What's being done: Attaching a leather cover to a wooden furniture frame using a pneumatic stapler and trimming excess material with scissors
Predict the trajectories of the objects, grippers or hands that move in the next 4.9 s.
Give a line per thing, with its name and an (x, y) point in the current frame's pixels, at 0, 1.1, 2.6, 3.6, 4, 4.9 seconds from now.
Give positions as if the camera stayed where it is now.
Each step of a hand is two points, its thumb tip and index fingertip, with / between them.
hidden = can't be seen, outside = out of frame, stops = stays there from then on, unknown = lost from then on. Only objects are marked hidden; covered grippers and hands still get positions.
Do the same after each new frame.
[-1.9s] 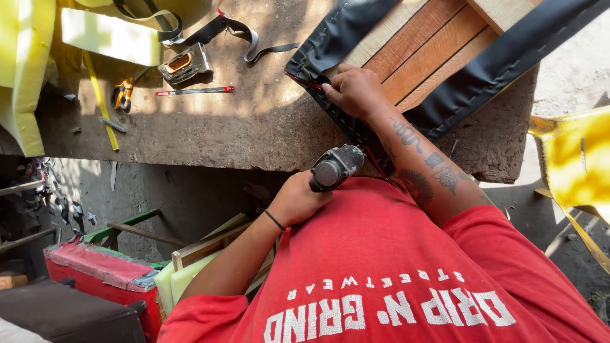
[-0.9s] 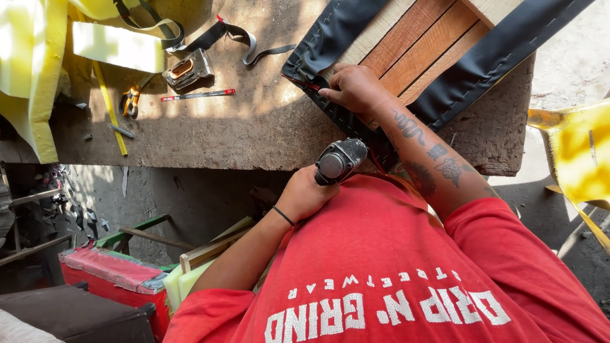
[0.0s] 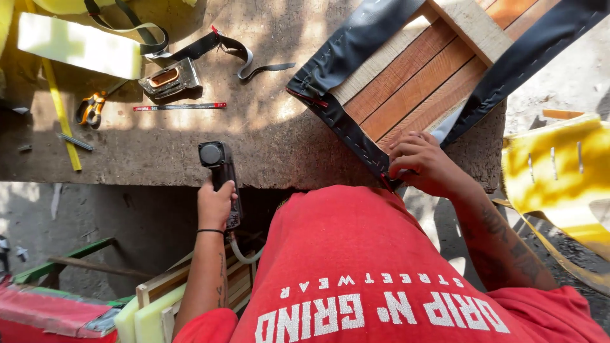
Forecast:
black pneumatic stapler: (220, 179) (206, 155) stops
wooden seat frame with black leather cover: (446, 55) (350, 26) (401, 18) stops
orange and black scissors: (96, 105) (96, 105) (501, 187) (523, 141) (511, 136) (546, 129)
left hand: (231, 182)/(226, 178) (146, 110)/(134, 104) (530, 212)/(528, 186) (498, 131)/(502, 128) (509, 123)/(508, 117) (543, 77)/(548, 78)
right hand: (392, 175)/(394, 176) (310, 24)/(308, 13) (493, 207)/(499, 201) (567, 187)/(595, 155) (552, 174)/(566, 149) (590, 167)/(609, 144)

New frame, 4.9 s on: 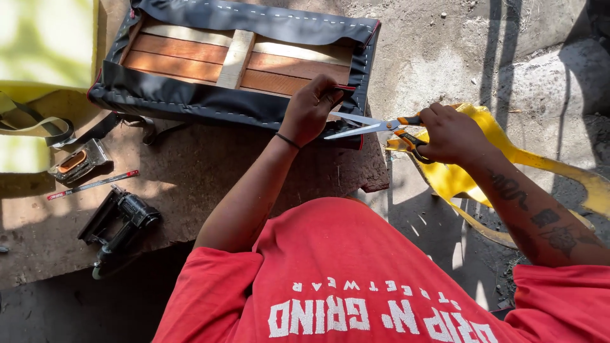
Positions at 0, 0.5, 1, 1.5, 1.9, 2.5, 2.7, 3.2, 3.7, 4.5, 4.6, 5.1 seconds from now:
orange and black scissors: (393, 126) (382, 128) (397, 125) (400, 135) (399, 143) (389, 141) (396, 141) (376, 139) (349, 144) (237, 127) (216, 123) (194, 120)
black leather offcut strip with grey backing: hidden hidden hidden hidden hidden hidden hidden hidden (259, 109) (201, 121) (183, 124) (60, 133)
left hand: (337, 91)/(339, 91) (327, 93)/(329, 96) (307, 79)/(310, 78) (325, 135)/(329, 132) (327, 140)/(325, 143) (330, 133)/(326, 136) (324, 125)/(321, 126) (327, 118)/(326, 120) (339, 122)/(340, 124) (311, 155)/(312, 148) (303, 170)/(302, 167) (105, 162)/(98, 152)
right hand: (419, 147)/(426, 126) (409, 145)/(410, 131) (422, 148)/(431, 131) (442, 147)/(442, 143) (434, 158)/(436, 146) (415, 156)/(418, 145) (422, 159)/(426, 151) (399, 158)/(407, 144) (364, 163)/(373, 152) (255, 143)/(264, 130) (242, 141)/(251, 127) (204, 127)/(214, 107)

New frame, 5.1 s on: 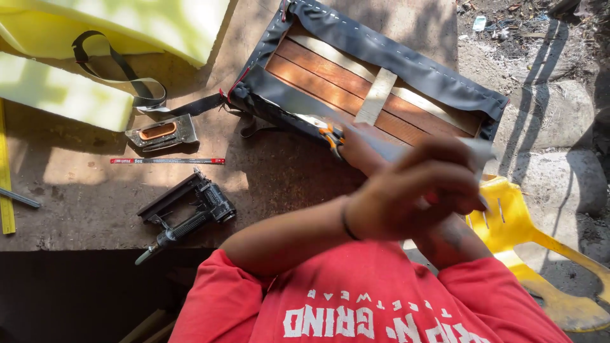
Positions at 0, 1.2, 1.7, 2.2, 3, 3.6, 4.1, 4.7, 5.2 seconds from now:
wooden seat frame with black leather cover: (372, 100) (407, 150) (386, 160) stops
orange and black scissors: (326, 131) (467, 323) outside outside (331, 309) (331, 292) (342, 272) (350, 267) (354, 272)
black leather offcut strip with grey backing: (376, 143) (403, 198) (426, 252) (383, 204) (393, 209) stops
left hand: (460, 195)/(467, 185) (413, 272)/(403, 261) (517, 322)/(503, 298) (365, 259)/(359, 239) (372, 249)/(363, 249) (369, 252)/(356, 252) (370, 256)/(357, 257) (370, 255)/(360, 255) (372, 254)/(362, 254)
right hand: (360, 147)/(369, 129) outside/(467, 322) outside outside (314, 333)/(313, 321) (327, 316)/(312, 282) (336, 287)/(324, 261) (337, 282)/(329, 263) (344, 284)/(335, 270)

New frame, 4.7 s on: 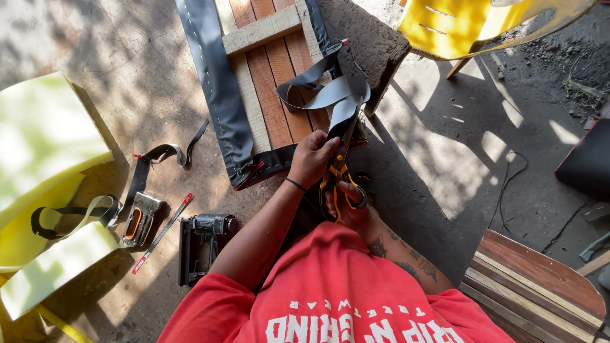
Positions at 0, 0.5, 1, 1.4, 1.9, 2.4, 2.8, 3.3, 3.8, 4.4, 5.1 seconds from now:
orange and black scissors: (339, 164) (347, 163) (348, 163) (348, 164) (350, 166) (368, 192) (422, 136) (388, 120) (379, 121) (370, 125) (419, 99)
black leather offcut strip with grey backing: (332, 92) (336, 93) (339, 92) (338, 92) (340, 93) (293, 104) (65, 169) (98, 230) stops
left hand: (335, 138)/(331, 147) (336, 136)/(333, 145) (336, 136)/(332, 145) (337, 137)/(332, 146) (337, 137)/(333, 146) (246, 136)/(246, 139) (110, 228)/(100, 205) (347, 132)/(346, 126) (350, 130)/(344, 130) (349, 129)/(346, 132) (315, 171)/(310, 161)
right hand: (341, 183)/(323, 178) (349, 180)/(334, 178) (349, 178)/(335, 178) (350, 179)/(337, 178) (348, 180)/(338, 181) (373, 219)/(359, 205) (442, 159)/(431, 124) (417, 123)/(392, 103) (407, 124)/(382, 105) (402, 126)/(372, 110) (455, 111)/(427, 82)

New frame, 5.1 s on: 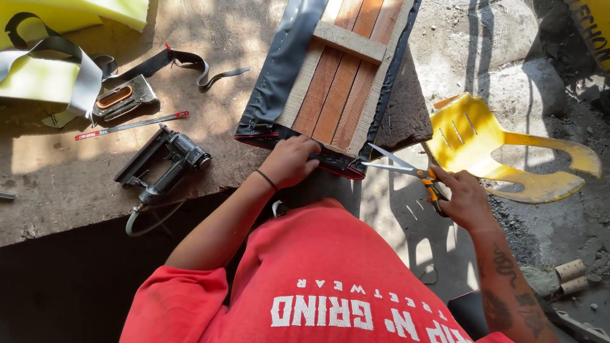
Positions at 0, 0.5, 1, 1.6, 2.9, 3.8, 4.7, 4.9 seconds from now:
wooden seat frame with black leather cover: (338, 57) (338, 57) (338, 57) (338, 57) (344, 60) (353, 56) stops
orange and black scissors: (419, 173) (376, 163) (359, 161) (332, 158) (405, 151) (401, 155) (433, 180) (405, 191)
left hand: (317, 167)/(318, 157) (321, 152)/(316, 147) (322, 148)/(317, 148) (324, 144)/(323, 148) (302, 155)/(313, 139) (337, 162)/(335, 156) (372, 153)/(370, 148) (367, 154)/(362, 150)
right hand: (437, 199)/(433, 166) (392, 183)/(386, 155) (371, 179)/(365, 152) (349, 172)/(337, 145) (401, 169)/(431, 146) (421, 162)/(407, 143) (433, 206)/(442, 170) (410, 220)/(419, 187)

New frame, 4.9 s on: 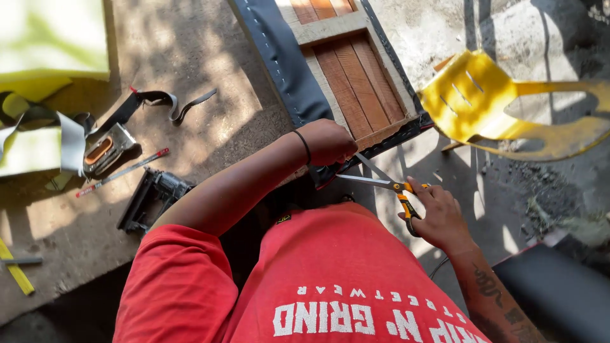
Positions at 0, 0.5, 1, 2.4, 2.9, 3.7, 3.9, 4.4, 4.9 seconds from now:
wooden seat frame with black leather cover: (326, 50) (328, 54) (330, 51) (330, 51) (330, 51) (325, 53) (323, 54) (316, 49) (309, 45)
orange and black scissors: (396, 187) (353, 192) (344, 202) (282, 114) (258, 71) (364, 190) (373, 195) (458, 180) (453, 137)
left hand: (345, 160)/(339, 157) (344, 162)/(340, 156) (347, 151)/(346, 145) (325, 163)/(322, 157) (302, 164)/(302, 155) (259, 116)/(276, 87) (269, 118)/(277, 88) (366, 110)/(360, 87) (318, 90)/(293, 60)
right hand: (406, 217)/(410, 179) (360, 226)/(367, 189) (349, 228)/(359, 200) (285, 134)/(296, 114) (261, 88)/(273, 58) (343, 194)/(366, 195) (353, 198)/(375, 198) (430, 184)/(459, 186) (442, 156)/(460, 134)

